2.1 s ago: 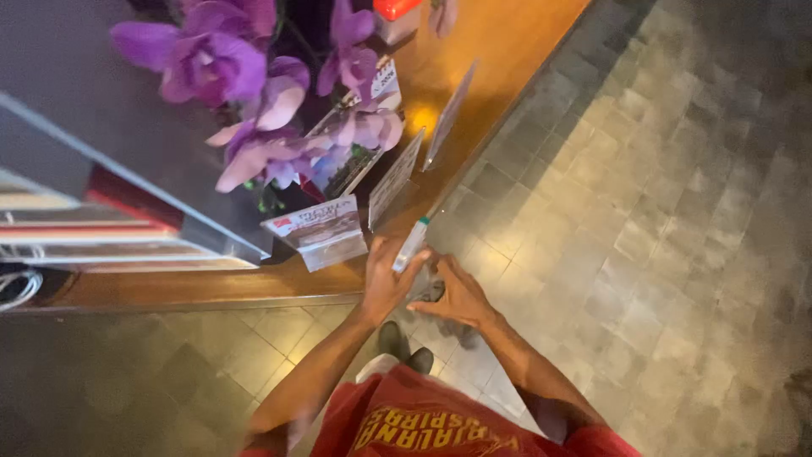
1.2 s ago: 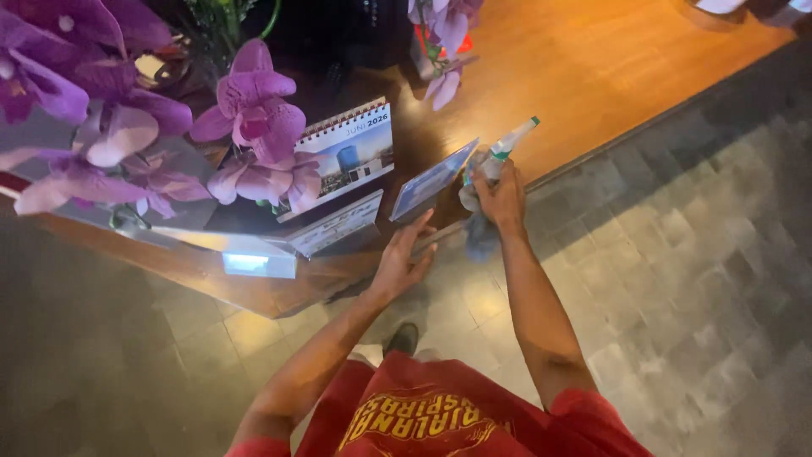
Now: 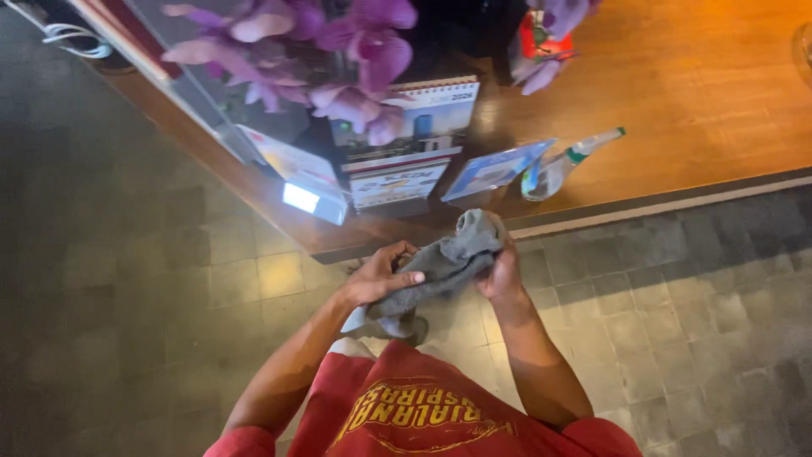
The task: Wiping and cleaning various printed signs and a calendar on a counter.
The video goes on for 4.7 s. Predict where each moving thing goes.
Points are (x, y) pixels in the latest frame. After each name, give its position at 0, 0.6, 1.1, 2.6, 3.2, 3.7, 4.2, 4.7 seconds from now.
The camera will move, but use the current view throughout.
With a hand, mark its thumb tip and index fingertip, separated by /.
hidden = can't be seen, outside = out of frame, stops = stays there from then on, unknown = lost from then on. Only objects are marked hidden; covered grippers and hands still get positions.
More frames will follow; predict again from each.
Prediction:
grey cleaning cloth: (434, 269) (381, 242) (339, 264) (360, 275) (226, 232) (231, 260) (243, 247) (242, 210)
Menu Baru sign in acrylic stand: (299, 173) (299, 173) (299, 173) (246, 243) (230, 209) (247, 205) (225, 220) (244, 261)
left hand: (423, 278)/(422, 261) (299, 226)/(311, 214) (284, 235)/(273, 213) (199, 230)/(241, 220) (169, 218)/(234, 206) (180, 207)/(244, 203) (179, 224)/(238, 211) (195, 221)/(253, 225)
right hand: (505, 226)/(481, 216) (427, 276)/(392, 262) (391, 268)/(416, 249) (390, 253)/(375, 227) (202, 273)/(192, 233) (220, 284)/(225, 251) (236, 251)/(254, 236) (219, 218)/(246, 197)

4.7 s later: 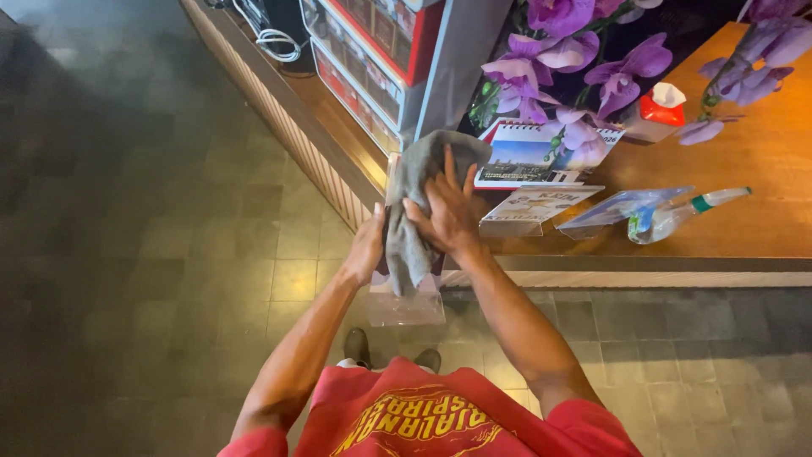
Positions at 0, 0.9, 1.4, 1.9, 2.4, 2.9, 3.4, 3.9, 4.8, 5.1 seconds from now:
grey cleaning cloth: (421, 203) (418, 245) (446, 256) (436, 267) (439, 262) (422, 269) (442, 264) (440, 262) (436, 262) (472, 183)
Menu Baru sign in acrylic stand: (406, 248) (412, 211) (397, 219) (418, 200) (423, 191) (420, 198) (418, 195) (429, 188) (465, 217) (455, 247)
left hand: (379, 205)/(411, 219) (381, 190)/(407, 207) (358, 183)/(388, 187) (390, 175)/(411, 180) (392, 191)/(412, 183) (383, 217)/(395, 208) (381, 209)/(392, 204) (393, 206)/(399, 197) (415, 230)/(431, 225) (415, 233)/(424, 230)
right hand: (404, 206)/(424, 193) (418, 308)/(386, 292) (462, 292)/(441, 285) (403, 306)/(388, 267) (443, 286)/(427, 261) (433, 304)/(402, 277) (443, 302)/(426, 262) (439, 310)/(412, 265) (443, 311)/(430, 270) (471, 220)/(479, 179)

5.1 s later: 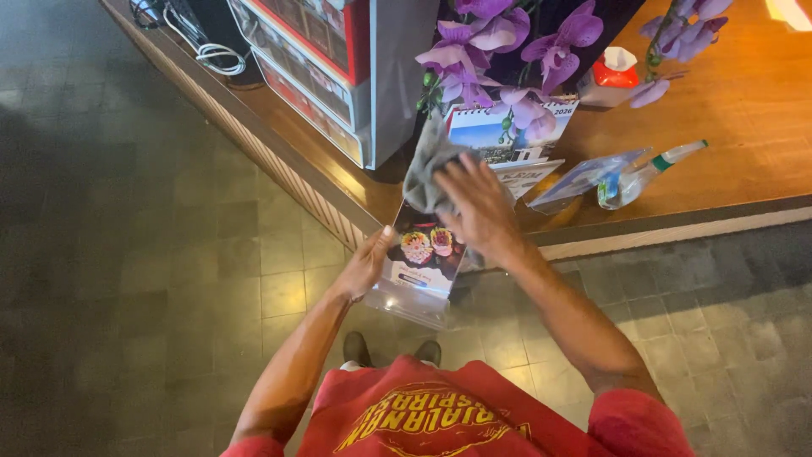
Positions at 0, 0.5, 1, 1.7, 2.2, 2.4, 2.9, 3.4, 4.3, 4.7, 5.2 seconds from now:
grey cleaning cloth: (434, 175) (398, 215) (383, 252) (386, 251) (466, 181) (461, 237) (438, 247) (405, 247) (348, 221) (348, 208) (356, 233)
Menu Baru sign in acrylic stand: (429, 241) (417, 215) (413, 209) (419, 214) (406, 241) (414, 235) (403, 226) (361, 246) (371, 250) (373, 257) (374, 247)
left hand: (387, 232)/(397, 228) (370, 223)/(388, 216) (349, 222)/(388, 226) (350, 223)/(388, 232) (377, 246)/(389, 231) (386, 244)/(394, 230) (396, 243)/(369, 205) (337, 258)/(384, 244) (323, 246)/(389, 242) (327, 249)/(394, 247) (328, 243)/(373, 238)
right hand: (439, 212)/(439, 171) (405, 261)/(394, 223) (400, 288)/(379, 256) (396, 291)/(384, 257) (467, 181)/(475, 160) (477, 217)/(462, 218) (417, 257)/(427, 236) (398, 251)/(399, 221) (371, 247)/(355, 216) (370, 229)/(349, 188) (385, 270)/(366, 248)

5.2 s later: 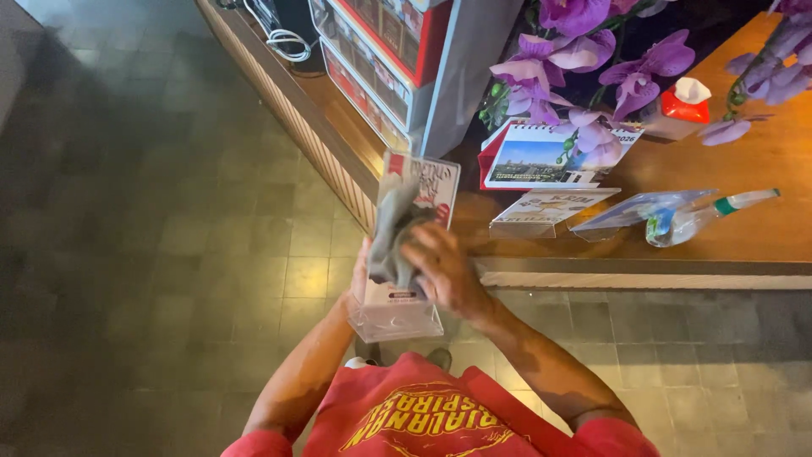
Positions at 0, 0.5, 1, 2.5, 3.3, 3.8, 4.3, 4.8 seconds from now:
grey cleaning cloth: (397, 231) (390, 215) (388, 229) (402, 238) (394, 256) (464, 197) (402, 258) (411, 227)
Menu Baru sign in acrylic stand: (409, 248) (410, 250) (403, 230) (406, 238) (393, 233) (353, 261) (336, 259) (326, 252)
left hand: (365, 237)/(409, 238) (367, 236)/(422, 244) (359, 216)/(426, 235) (362, 227)/(417, 226) (355, 223)/(395, 226) (317, 253)/(341, 249) (301, 254)/(327, 247) (292, 249)/(316, 240)
right hand: (419, 271)/(406, 247) (420, 245)/(404, 228) (413, 248)/(398, 237) (417, 268)/(394, 256) (423, 280)/(405, 269) (473, 184)/(490, 159) (411, 259)/(396, 248) (419, 214)/(421, 194)

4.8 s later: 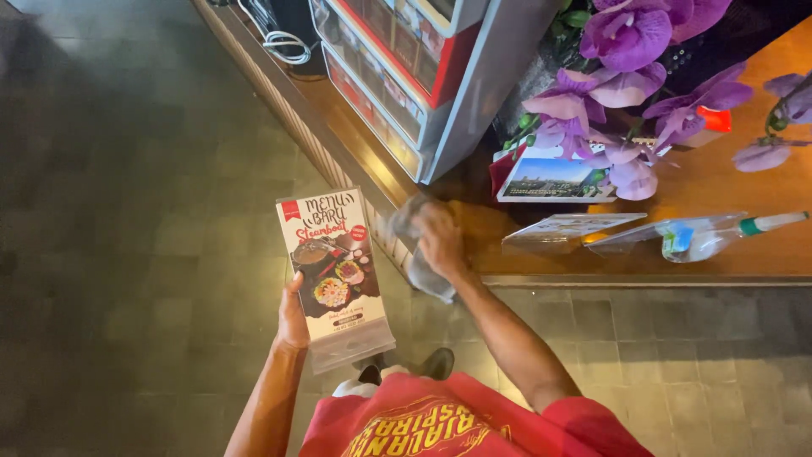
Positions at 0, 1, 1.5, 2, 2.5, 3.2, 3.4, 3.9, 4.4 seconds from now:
grey cleaning cloth: (420, 244) (437, 276) (421, 319) (450, 304) (456, 320) (471, 284) (466, 272) (470, 270) (486, 293)
Menu Baru sign in acrylic stand: (332, 275) (412, 289) (403, 252) (426, 230) (476, 221) (478, 202) (473, 194) (465, 197) (460, 193)
left hand: (297, 274)/(322, 262) (390, 272)/(405, 258) (378, 260)/(391, 246) (408, 249)/(415, 229) (469, 235)/(471, 207) (474, 238)/(453, 196) (453, 206)/(428, 171) (451, 199)/(437, 183) (441, 198)/(431, 190)
right hand: (428, 230)/(431, 210) (451, 279)/(445, 266) (439, 340)/(427, 330) (463, 310)/(455, 298) (449, 303)/(474, 275) (470, 243)/(477, 253) (475, 234)/(480, 242) (480, 233)/(488, 230) (494, 266)/(500, 249)

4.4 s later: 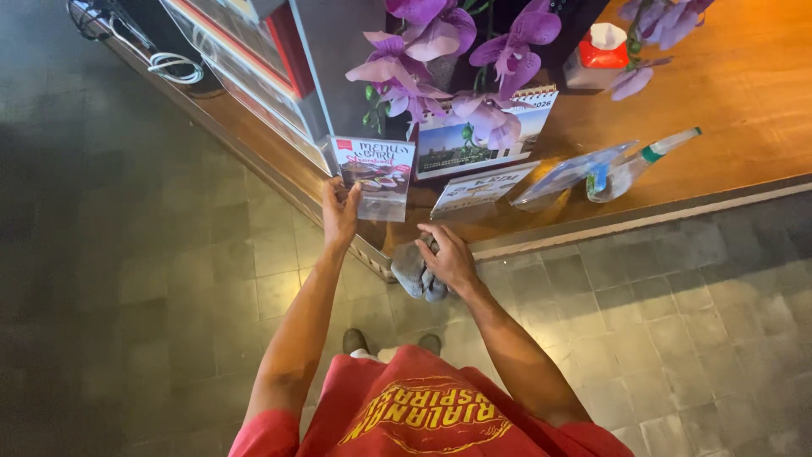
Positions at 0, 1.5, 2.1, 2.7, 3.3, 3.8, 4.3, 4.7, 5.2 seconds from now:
clear spray bottle with green collar: (627, 171) (627, 171) (627, 171) (611, 183) outside stops
grey cleaning cloth: (416, 270) (411, 278) (545, 283) (572, 262) (780, 173) (755, 205) (607, 229) (665, 196) (781, 170)
Menu Baru sign in acrylic stand: (374, 178) (386, 183) (395, 204) stops
blue QR code sign in acrylic stand: (570, 176) (570, 176) (570, 176) (570, 176) (570, 176) (570, 176) (579, 192) (675, 144) (800, 102)
left hand: (358, 186)/(348, 180) (357, 217)/(343, 191) (518, 252)/(517, 245) (622, 204)/(612, 169) (742, 182)/(737, 142) (669, 178)/(659, 155) (554, 219)/(521, 212) (628, 190)/(603, 164) (748, 163)/(733, 129)
right hand: (418, 242)/(422, 224) (407, 244)/(419, 221) (573, 243)/(577, 246) (609, 198)/(625, 173) (802, 129)/outside (756, 169)/(761, 173) (588, 200)/(575, 165) (676, 160)/(667, 150) (798, 122)/(793, 114)

